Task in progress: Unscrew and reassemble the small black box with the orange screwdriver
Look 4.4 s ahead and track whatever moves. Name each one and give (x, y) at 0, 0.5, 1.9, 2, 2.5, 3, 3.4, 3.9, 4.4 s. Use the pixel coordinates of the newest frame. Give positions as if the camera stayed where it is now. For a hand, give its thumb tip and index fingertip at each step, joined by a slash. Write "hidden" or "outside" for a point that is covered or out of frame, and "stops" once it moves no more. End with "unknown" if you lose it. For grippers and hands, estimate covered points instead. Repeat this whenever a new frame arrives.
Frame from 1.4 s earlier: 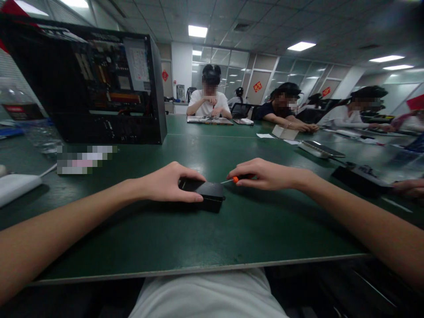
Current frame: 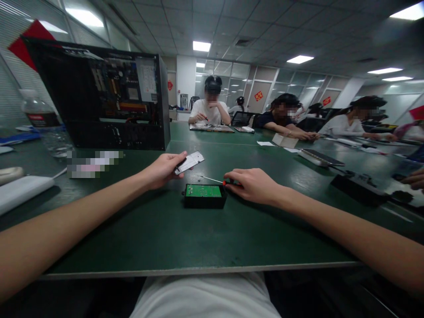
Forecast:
orange and black screwdriver: (225, 184) hidden (220, 205) (220, 205) (220, 205) (220, 205) (216, 218) stops
small black box with green circuit board: (204, 196) (199, 197) (313, 160) (314, 166) (309, 165) stops
flat black box lid: (189, 163) (197, 168) (208, 181) (208, 181) (213, 185) (224, 181) (333, 141) (310, 155) (310, 156)
left hand: (190, 155)/(192, 165) (200, 161)/(201, 168) (211, 186)/(208, 187) (212, 187)/(209, 189) (217, 189)/(207, 190) (214, 185)/(214, 179) (217, 218)/(225, 207) (217, 220)/(224, 213) (217, 220)/(225, 215)
right hand: (227, 185)/(225, 180) (206, 210)/(192, 191) (310, 159)/(313, 153) (306, 160)/(311, 156) (223, 162)/(220, 173) (227, 177)/(220, 178) (330, 143)/(330, 144) (310, 160)/(313, 159) (311, 162)/(314, 159)

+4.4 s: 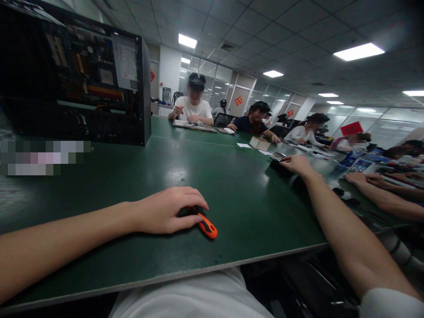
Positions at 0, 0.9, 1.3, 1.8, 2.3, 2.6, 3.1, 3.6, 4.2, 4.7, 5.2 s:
orange and black screwdriver: (201, 219) (200, 220) (200, 218) (201, 217) (192, 170) (181, 158) (191, 166) (221, 149) (215, 153) (211, 155) (219, 153)
small black box with green circuit board: (301, 187) (301, 187) (301, 187) (301, 187) (291, 177) (216, 191) (200, 194) (202, 195) stops
flat black box lid: (317, 181) (317, 181) (317, 181) (317, 181) (293, 171) (215, 181) (201, 186) (201, 187) stops
left hand: (201, 220)/(208, 215) (199, 226)/(208, 220) (200, 226)/(208, 221) (198, 221)/(206, 219) (192, 172)/(194, 170) (185, 166)/(189, 152) (191, 173)/(200, 162) (205, 197)/(204, 185) (201, 202)/(200, 185) (204, 200)/(200, 186) (211, 195)/(206, 188)
right hand: (279, 164)/(282, 162) (275, 166)/(277, 163) (282, 163)/(284, 161) (292, 160)/(293, 160) (292, 180)/(299, 177) (224, 197)/(224, 187) (197, 159)/(198, 160) (223, 139)/(220, 138) (216, 136)/(212, 139) (214, 147)/(208, 147) (219, 150)/(213, 154)

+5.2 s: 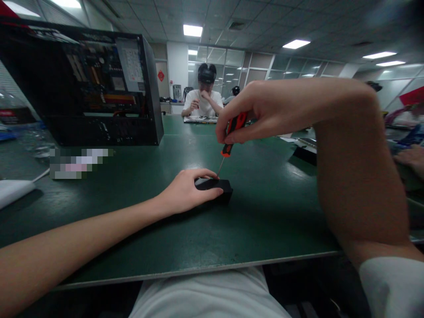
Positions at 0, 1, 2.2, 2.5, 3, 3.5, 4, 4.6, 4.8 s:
orange and black screwdriver: (229, 146) (229, 143) (225, 151) (228, 152) (246, 179) (256, 180) (250, 178) (243, 181) (239, 181)
small black box with green circuit board: (215, 193) (214, 196) (211, 197) (209, 197) (209, 199) (209, 199) (209, 196) (204, 197) (204, 199)
flat black box lid: (213, 185) (212, 186) (208, 188) (205, 188) (205, 189) (205, 190) (206, 188) (201, 188) (201, 189)
left hand: (224, 191)/(219, 183) (223, 192)/(218, 183) (218, 195)/(216, 185) (214, 198)/(213, 187) (211, 198)/(215, 187) (211, 198)/(213, 187) stops
right hand: (228, 142)/(222, 147) (225, 140)/(220, 142) (218, 146)/(207, 149) (226, 150)/(224, 151) (254, 184)/(242, 180) (260, 186)/(252, 184) (247, 182)/(241, 184) (245, 184)/(238, 182) (235, 185)/(230, 183)

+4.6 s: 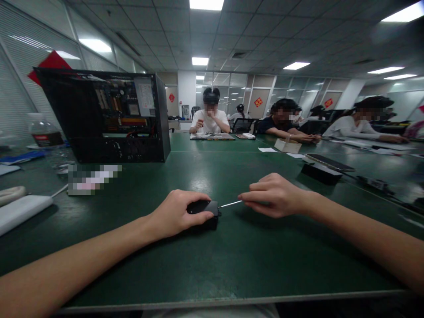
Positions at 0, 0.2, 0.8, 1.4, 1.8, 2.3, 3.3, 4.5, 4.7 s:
orange and black screwdriver: (246, 201) (243, 200) (232, 203) (229, 206) (227, 205) (226, 205) (236, 210) (238, 205) (243, 208)
small black box with green circuit board: (206, 217) (206, 219) (208, 223) (215, 229) (217, 228) (216, 230) (221, 234) (218, 229) (218, 227)
flat black box lid: (203, 207) (204, 208) (208, 210) (215, 214) (216, 213) (217, 213) (222, 219) (218, 214) (216, 209)
left hand: (211, 216)/(212, 204) (212, 218)/(213, 205) (205, 222)/(207, 208) (212, 225)/(216, 209) (214, 223)/(214, 207) (214, 222)/(216, 209) (216, 228)/(222, 213) (217, 225)/(216, 208) (216, 220)/(216, 205)
right hand: (248, 205)/(242, 201) (239, 205)/(234, 202) (230, 211)/(226, 202) (235, 210)/(225, 202) (237, 210)/(223, 205) (234, 210)/(224, 206) (244, 212)/(233, 208) (243, 209)/(236, 203) (242, 213)/(233, 207)

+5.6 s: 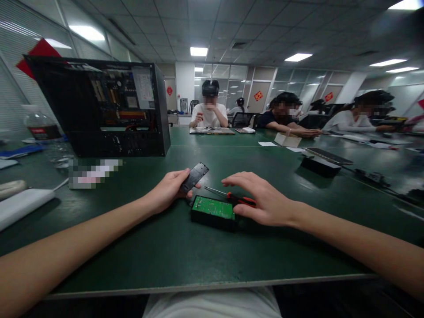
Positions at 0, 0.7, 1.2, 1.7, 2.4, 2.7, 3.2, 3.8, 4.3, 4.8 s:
small black box with green circuit board: (214, 212) (216, 218) (335, 168) (356, 188) stops
flat black box lid: (194, 178) (198, 178) (198, 180) (207, 185) (273, 168) (374, 174) (367, 177) (370, 178) (365, 176) (364, 176)
left hand: (194, 169)/(198, 178) (199, 176)/(204, 181) (204, 186)/(204, 187) (208, 195)/(214, 190) (209, 189)/(210, 186) (210, 193)/(214, 192) (205, 189)/(210, 190) (206, 191)/(211, 194) (206, 194)/(212, 198) (206, 198)/(214, 203)
right hand: (231, 210)/(222, 185) (223, 231)/(208, 206) (343, 174)/(347, 162) (324, 172)/(321, 162) (283, 169)/(266, 163) (378, 176)/(379, 173) (368, 179)/(371, 177) (369, 181)/(373, 180) (367, 182)/(370, 180) (365, 181)/(366, 181)

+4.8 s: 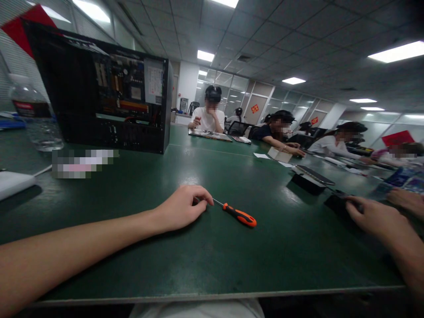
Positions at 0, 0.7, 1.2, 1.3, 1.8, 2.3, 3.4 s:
small black box with green circuit board: (341, 208) (343, 210) (339, 206) (340, 205) (334, 197) hidden (340, 201)
flat black box lid: (344, 198) (346, 198) (344, 196) (345, 196) (337, 194) hidden (337, 197)
left hand: (206, 204)/(213, 209) (205, 207)/(213, 213) (208, 205)/(213, 213) (209, 206)/(214, 215) (208, 209)/(213, 218) outside/(210, 254) (155, 306)/(227, 276)
right hand: (345, 202)/(345, 202) (336, 194)/(335, 194) (335, 194)/(336, 191) (334, 194)/(338, 188) (332, 195)/(331, 195) unknown

